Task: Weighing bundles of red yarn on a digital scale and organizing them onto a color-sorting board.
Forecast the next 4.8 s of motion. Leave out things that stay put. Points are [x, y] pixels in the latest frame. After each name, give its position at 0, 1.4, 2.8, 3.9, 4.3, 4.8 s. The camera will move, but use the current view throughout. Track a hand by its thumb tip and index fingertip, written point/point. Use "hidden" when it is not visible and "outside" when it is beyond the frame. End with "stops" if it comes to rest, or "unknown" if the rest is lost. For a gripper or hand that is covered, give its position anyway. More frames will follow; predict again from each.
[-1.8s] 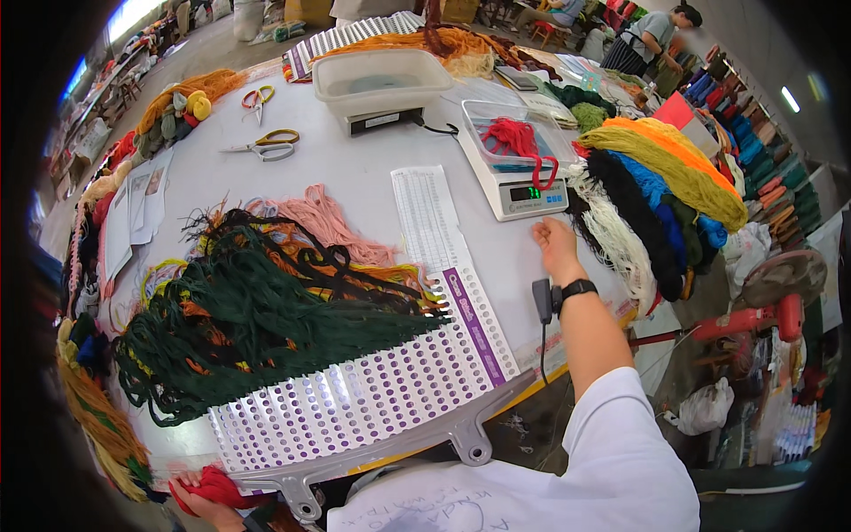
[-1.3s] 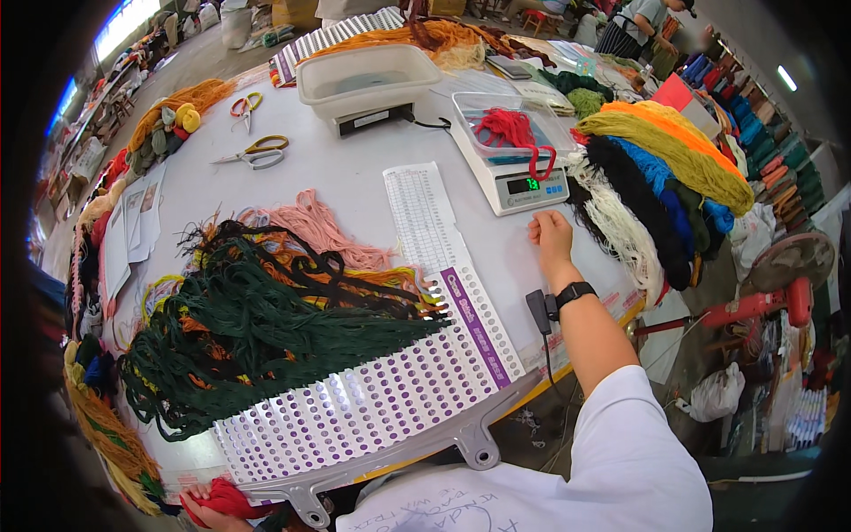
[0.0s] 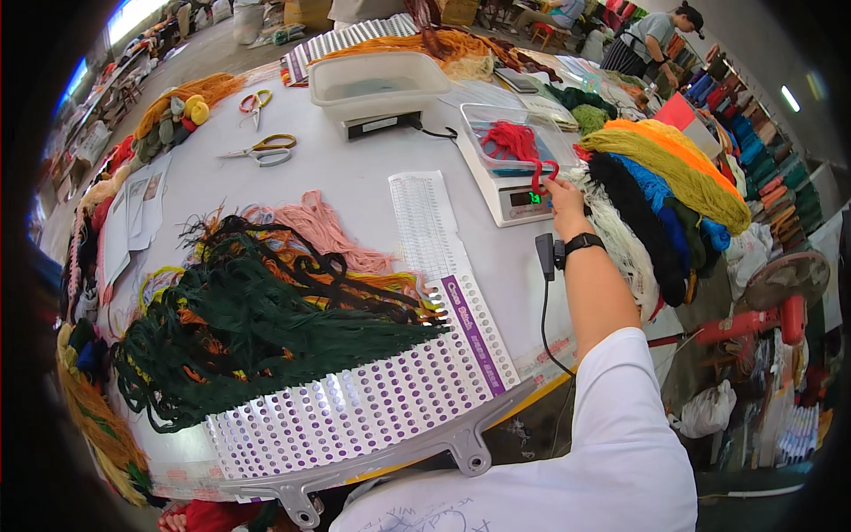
large red yarn skein: [213, 516] [216, 510] outside [183, 444] [187, 424] [170, 430]
small red yarn bundle: [515, 142] [219, 504] [462, 386] [282, 401] [294, 393] [285, 398]
left hand: [160, 525]/[168, 527] [239, 519]/[230, 465] unknown
right hand: [544, 178]/[546, 181] [259, 506]/[259, 507] [662, 150]/[632, 140] [213, 421]/[224, 422] [220, 417]/[225, 415] [225, 430]/[219, 420]

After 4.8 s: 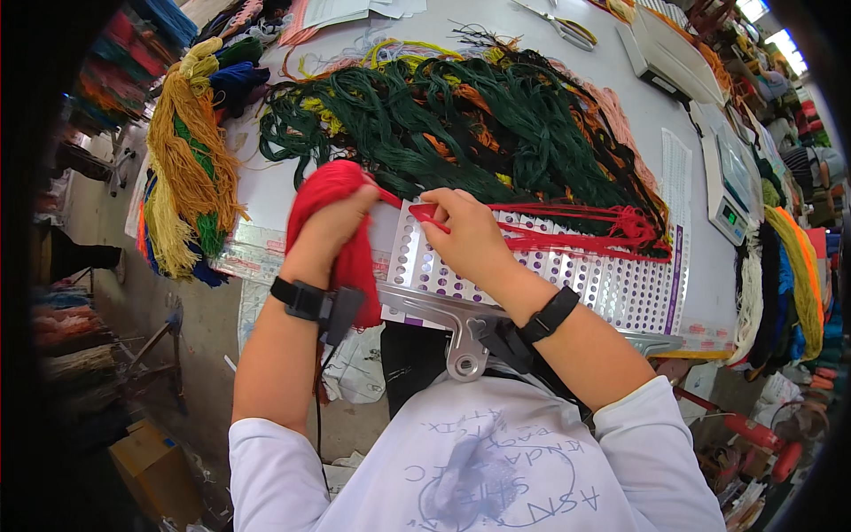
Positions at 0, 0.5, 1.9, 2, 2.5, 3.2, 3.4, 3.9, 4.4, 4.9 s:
large red yarn skein: [330, 193] [329, 185] [360, 207] [348, 197] [246, 246] [184, 184] [254, 224] [342, 274] [357, 280] [315, 322]
small red yarn bundle: [578, 229] [563, 238] [553, 235] [544, 233] [314, 208] [300, 176] [335, 191] [295, 175] stops
small red yarn bundle: hidden hidden hidden hidden hidden hidden hidden hidden [445, 271] [527, 240]
left hand: [373, 188]/[376, 196] [366, 174]/[377, 177] [416, 203]/[418, 145] [410, 202]/[396, 135] [240, 196]/[239, 171] [171, 119]/[176, 109] [246, 152]/[287, 135] [385, 283]/[409, 220] [416, 304]/[432, 224] [246, 341]/[259, 278]
right hand: [430, 226]/[428, 211] [430, 213]/[434, 200] [441, 194]/[435, 170] [424, 212]/[422, 197] [430, 210]/[434, 204] [423, 216]/[425, 192] [410, 214]/[411, 204] [424, 292]/[422, 292] [452, 289]/[439, 285] [632, 197]/[611, 202]

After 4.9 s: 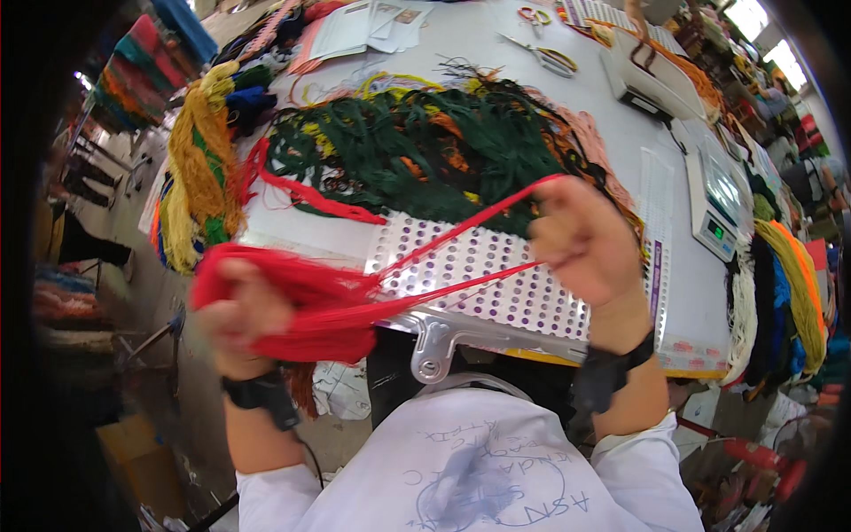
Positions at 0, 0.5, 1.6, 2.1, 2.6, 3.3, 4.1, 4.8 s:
large red yarn skein: [286, 299] [218, 327] [292, 281] [295, 280] [296, 278] [391, 265] [322, 286] [300, 290]
small red yarn bundle: [459, 233] [636, 286] [727, 201] [732, 205] [732, 205] [594, 234] [502, 264] [495, 264]
left hand: [229, 307]/[246, 256] [126, 306]/[124, 276] [280, 236]/[285, 246] [272, 239]/[275, 252] [274, 241]/[278, 252] [415, 236]/[442, 214] [343, 274]/[375, 240] [330, 311]/[364, 269]
right hand: [572, 197]/[549, 203] [774, 265]/[766, 258] [749, 219]/[745, 220] [740, 246]/[736, 248] [728, 238]/[733, 236] [504, 262]/[486, 235] [386, 311]/[385, 300] [395, 283]/[395, 289]

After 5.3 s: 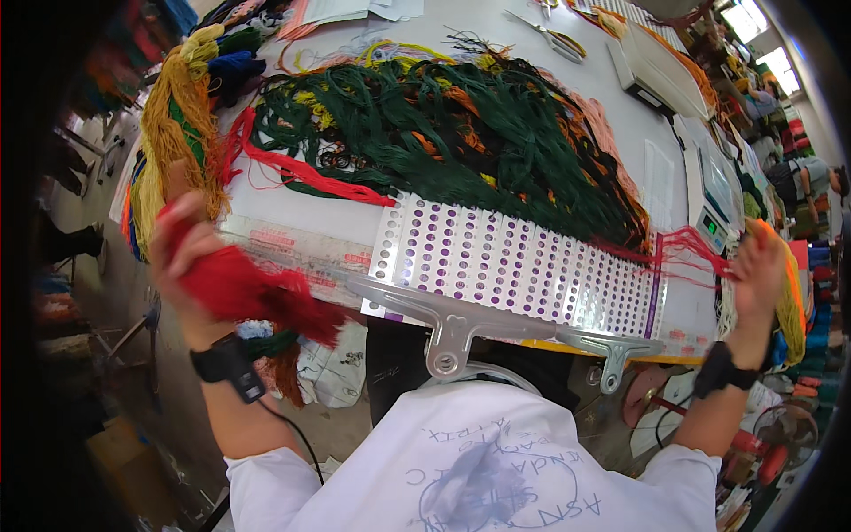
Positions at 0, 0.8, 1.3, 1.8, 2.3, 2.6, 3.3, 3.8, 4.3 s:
large red yarn skein: [233, 282] [366, 185] [309, 179] [347, 179] [320, 164] [259, 218] [254, 168] [336, 234] [327, 254]
small red yarn bundle: [685, 249] [572, 236] [550, 244] [542, 245] [401, 194] [326, 186] [330, 152] [305, 141] [305, 141]
left hand: [169, 223]/[188, 165] [410, 205]/[410, 213] [335, 152]/[341, 162] [393, 184]/[400, 170] [350, 164]/[346, 167] [261, 159]/[258, 168] [264, 104]/[272, 96] [365, 227]/[412, 183] [377, 290]/[399, 193]
right hand: [768, 231]/[751, 218] [432, 205]/[433, 202] [443, 224]/[444, 214] [444, 218]/[445, 188] [426, 212]/[430, 197] [433, 206]/[437, 201] [425, 204]/[426, 192] [414, 259]/[411, 257] [425, 264]/[418, 260]

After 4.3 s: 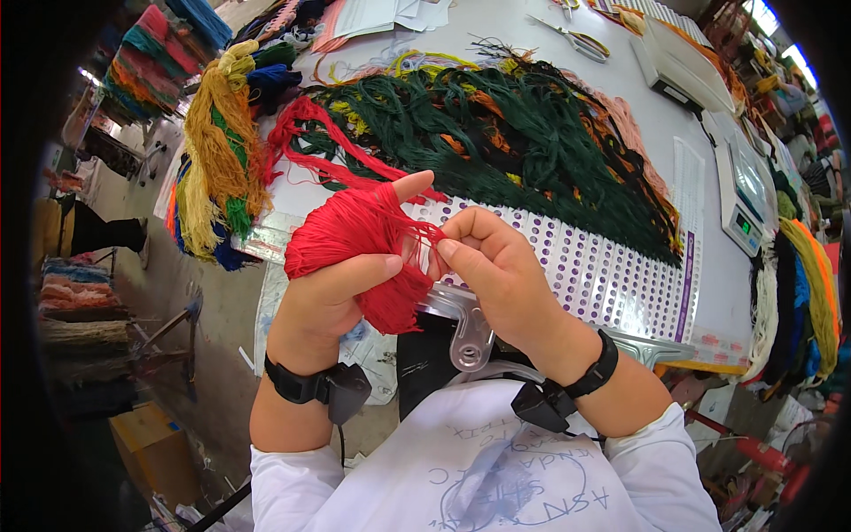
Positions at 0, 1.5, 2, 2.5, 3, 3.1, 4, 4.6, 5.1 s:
large red yarn skein: [356, 234] [220, 308] [330, 256] [346, 250] [336, 255] [333, 257] [303, 265] [403, 256] [368, 257]
small red yarn bundle: [425, 233] [683, 280] [737, 192] [765, 177] [748, 176] [748, 176] [749, 178] [593, 214] [575, 218]
left hand: [398, 265]/[422, 184] [188, 253]/[189, 254] [312, 204]/[317, 218] [308, 217]/[315, 229] [310, 212]/[314, 223] [310, 212]/[314, 223] [272, 212]/[277, 226] [416, 226]/[448, 191] [425, 264]/[437, 216]
right hand: [445, 248]/[440, 245] [796, 269]/[792, 269] unknown

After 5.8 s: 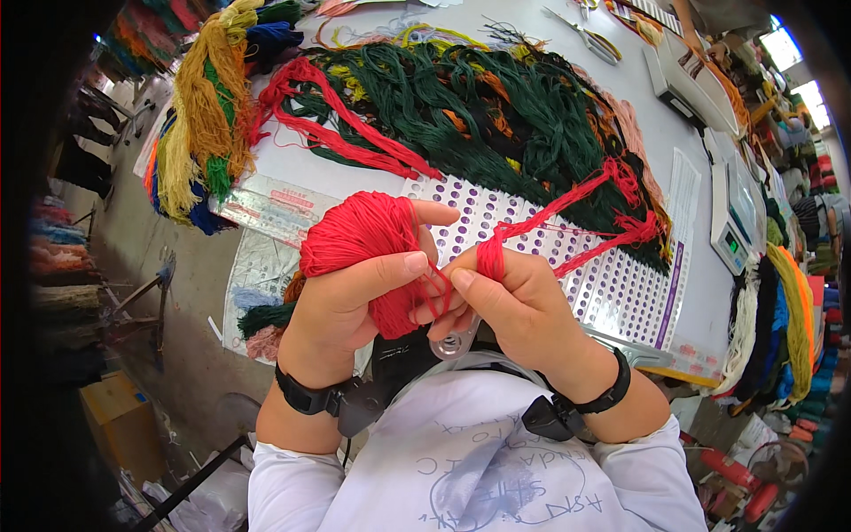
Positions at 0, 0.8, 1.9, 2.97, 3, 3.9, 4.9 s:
large red yarn skein: [362, 235] [363, 237] [228, 249] [375, 172] [370, 174] [400, 168] [374, 146]
small red yarn bundle: [572, 219] [571, 220] [723, 276] [620, 253] [634, 255] [604, 262] [587, 244]
left hand: [418, 259]/[441, 212] [422, 261]/[442, 219] [148, 209]/[158, 165] [405, 185]/[435, 172] [388, 185]/[417, 172] [450, 193]/[446, 203] [404, 128]/[417, 139]
right hand: [459, 276]/[439, 294] [455, 282]/[444, 291] [810, 300]/[804, 300] [487, 200]/[483, 204] [527, 209]/[526, 212] [465, 189]/[468, 189] [472, 193]/[477, 182]

